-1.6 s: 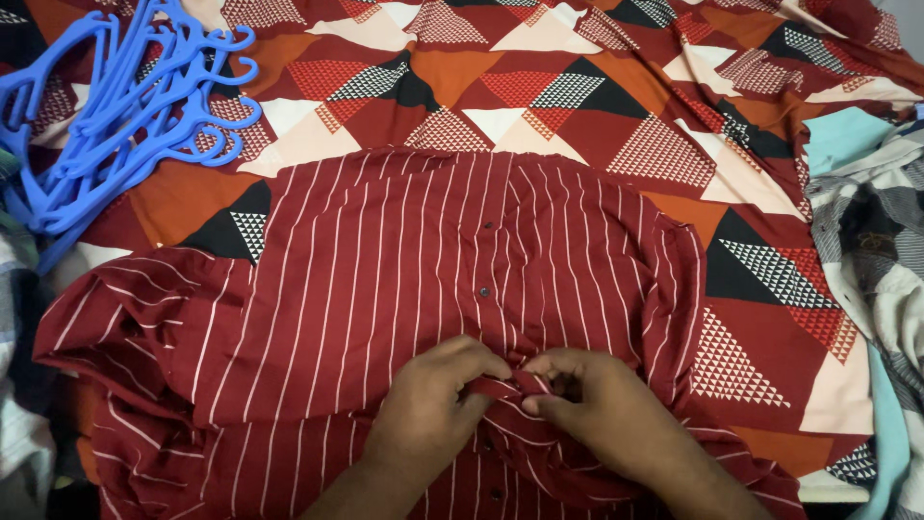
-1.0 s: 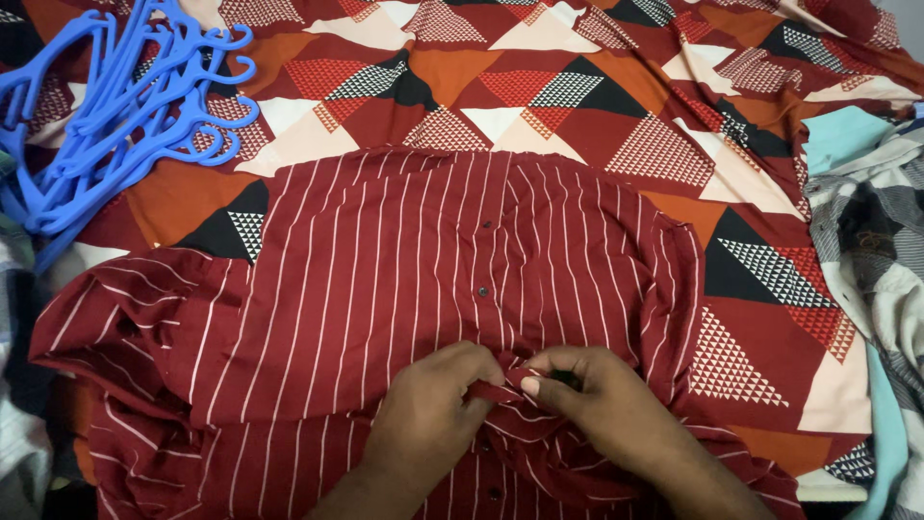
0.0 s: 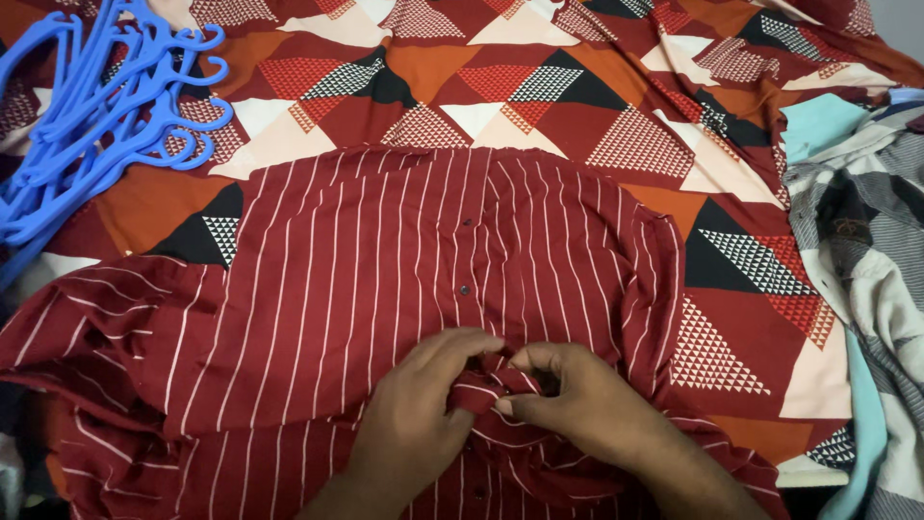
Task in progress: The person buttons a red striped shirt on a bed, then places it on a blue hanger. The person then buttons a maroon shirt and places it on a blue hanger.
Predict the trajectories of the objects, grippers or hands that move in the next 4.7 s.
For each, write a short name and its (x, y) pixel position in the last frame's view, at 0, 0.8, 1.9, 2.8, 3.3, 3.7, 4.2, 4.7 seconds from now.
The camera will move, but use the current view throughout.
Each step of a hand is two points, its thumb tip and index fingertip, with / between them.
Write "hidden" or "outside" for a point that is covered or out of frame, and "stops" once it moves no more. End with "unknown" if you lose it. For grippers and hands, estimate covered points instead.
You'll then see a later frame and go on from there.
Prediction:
red striped shirt: (430, 318) (427, 327) (426, 325) (428, 313) (439, 334) (438, 339) (466, 344) (471, 340)
left hand: (461, 403)/(486, 356) (478, 405)/(498, 376) (503, 393)/(494, 371) (471, 361)/(471, 357) (378, 282)/(387, 257) (188, 274)/(67, 212) (417, 322)/(409, 275) (379, 327)/(361, 307)
right hand: (501, 411)/(498, 394) (501, 391)/(509, 382) (509, 370)/(507, 358) (485, 392)/(486, 345) (770, 254)/(759, 244) (541, 331)/(555, 263) (518, 344)/(521, 286) (497, 371)/(485, 337)

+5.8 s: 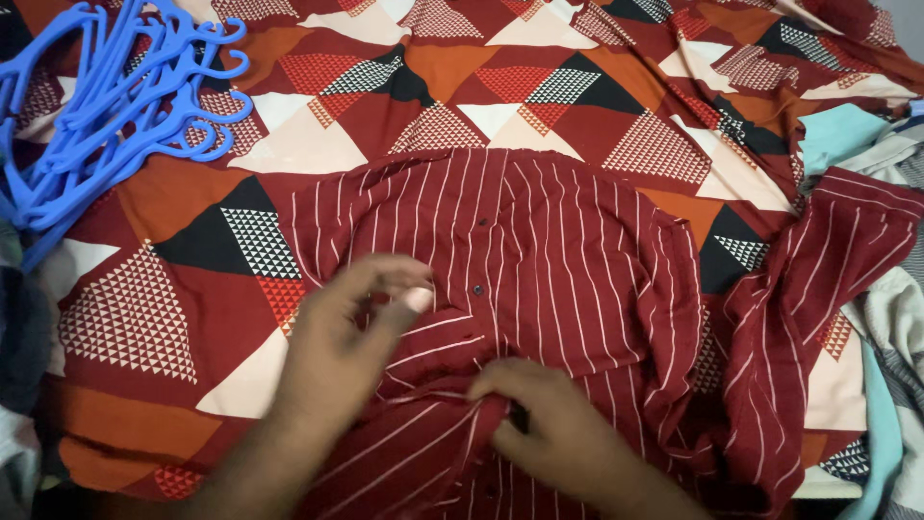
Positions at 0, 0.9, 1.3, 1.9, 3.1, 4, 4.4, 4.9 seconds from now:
left hand: (424, 307)/(424, 277) (458, 351)/(476, 299) (439, 313)/(445, 307) (462, 376)/(471, 366) (477, 373)/(484, 370) (478, 403)/(481, 397) (482, 410)/(480, 401) (475, 403)/(477, 397)
right hand: (496, 427)/(475, 396) (512, 392)/(494, 344) (556, 344)/(557, 313) (459, 489)/(444, 448) (483, 403)/(471, 381) (493, 399)/(490, 376) (490, 401)/(489, 392) (485, 401)/(484, 397)

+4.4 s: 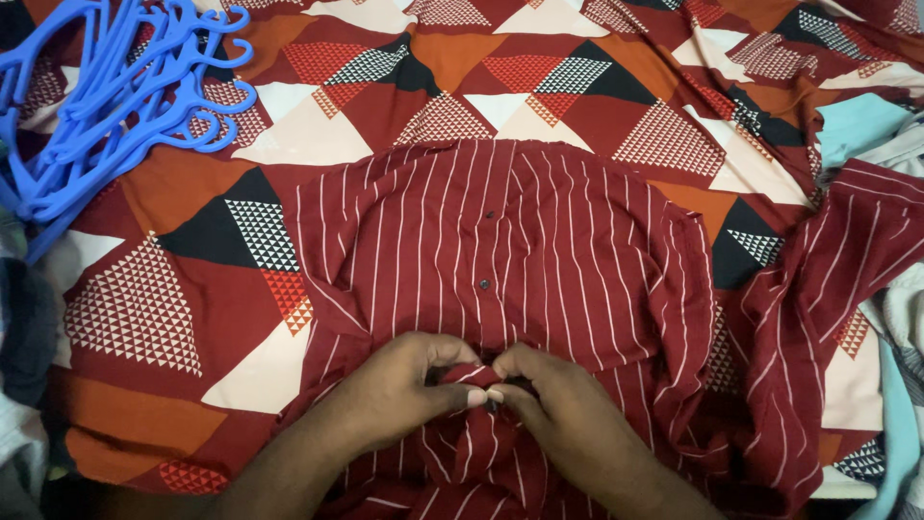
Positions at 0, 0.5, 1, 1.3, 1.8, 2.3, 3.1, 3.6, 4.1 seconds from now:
left hand: (487, 402)/(486, 393) (481, 395)/(482, 389) (489, 389)/(492, 376) (489, 378)/(493, 361) (480, 372)/(482, 371) (483, 383)/(482, 379) (481, 393)/(488, 391) (481, 379)/(487, 368) (483, 374)/(473, 365)
right hand: (496, 393)/(495, 384) (491, 393)/(490, 389) (497, 379)/(495, 387) (498, 370)/(491, 373) (496, 380)/(502, 367) (501, 389)/(501, 367) (490, 392)/(487, 380) (494, 379)/(496, 375) (491, 381)/(494, 387)

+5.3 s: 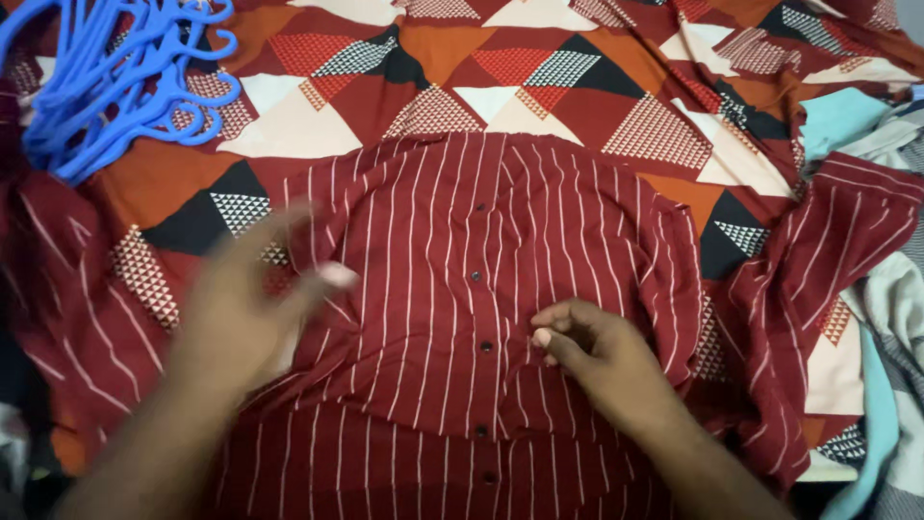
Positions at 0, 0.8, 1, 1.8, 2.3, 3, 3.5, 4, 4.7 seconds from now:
red striped shirt: (469, 339) (478, 346) (486, 364) (496, 229) (495, 196) (494, 221) (161, 447) hidden hidden
blue plastic hanger: hidden hidden hidden (455, 380) (447, 379) (271, 308) hidden hidden hidden
left hand: (336, 284)/(304, 216) (322, 368)/(298, 355) (287, 306)/(256, 317) (400, 228)/(365, 162) (428, 389)/(399, 366) (211, 307)/(234, 300) unknown
right hand: (539, 338)/(531, 331) (656, 372)/(674, 315) (746, 315)/(727, 280) (648, 240)/(666, 175) (495, 499)/(491, 387) (492, 519)/(479, 404) outside/(444, 446) unknown

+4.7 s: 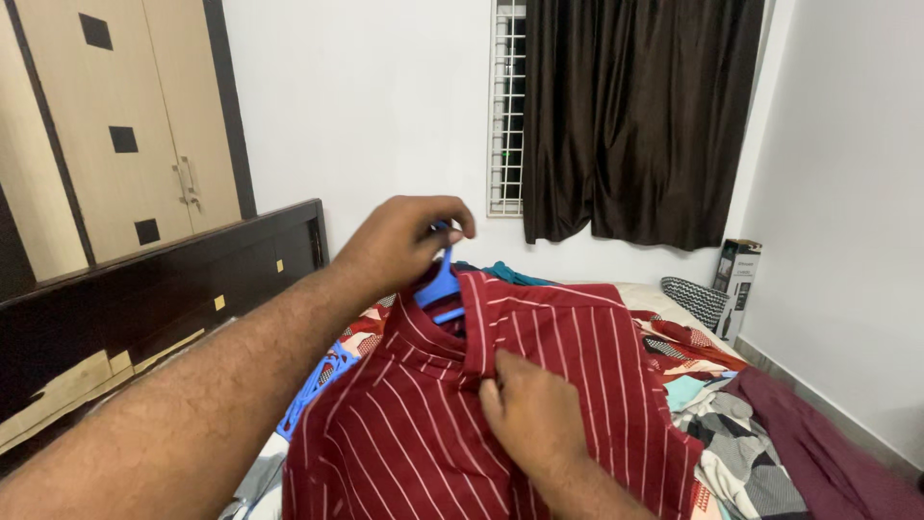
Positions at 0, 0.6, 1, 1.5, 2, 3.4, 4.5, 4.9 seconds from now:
red striped shirt: (469, 426) (444, 428) (479, 415) (392, 338) (46, 326) outside (168, 454) (158, 441)
blue plastic hanger: (440, 285) (419, 285) (452, 278) (374, 144) outside outside (248, 344) (248, 351)
left hand: (460, 238)/(468, 232) (432, 237)/(438, 230) (383, 359)/(375, 341) (244, 189)/(243, 184) outside outside (208, 416)/(183, 389) (221, 410)/(208, 390)
right hand: (486, 380)/(503, 384) (548, 310)/(553, 296) (594, 296)/(590, 292) (525, 227)/(524, 210) (232, 203)/(236, 182) outside (313, 390)/(314, 391) (326, 396)/(327, 392)

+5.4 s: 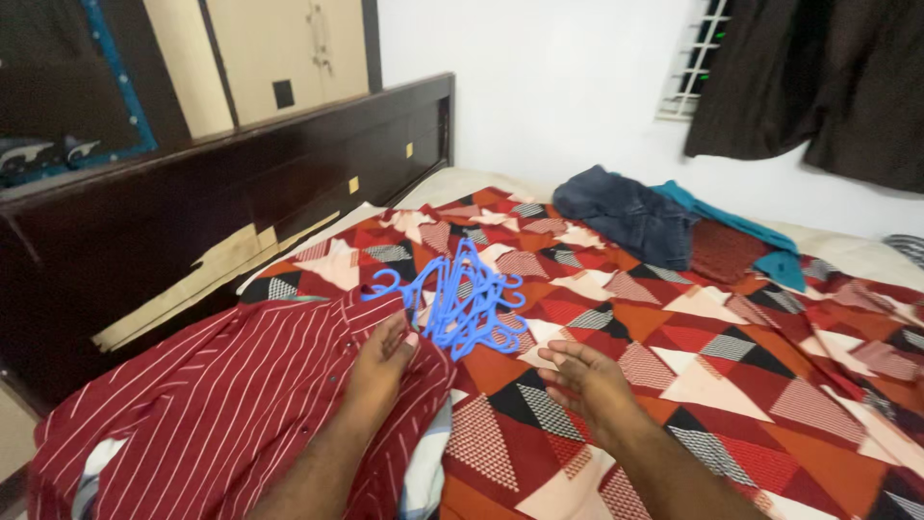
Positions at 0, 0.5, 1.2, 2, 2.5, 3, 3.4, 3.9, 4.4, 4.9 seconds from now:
left hand: (413, 337)/(407, 309) (458, 316)/(495, 294) (727, 334)/(743, 318) outside outside/(923, 482) outside (856, 512)/(897, 519) (717, 392)/(733, 406) (760, 512)/(746, 458) (673, 401)/(691, 388)
right hand: (560, 358)/(551, 349) (827, 363)/(774, 345) outside outside outside outside outside outside (825, 416)/(806, 426) outside

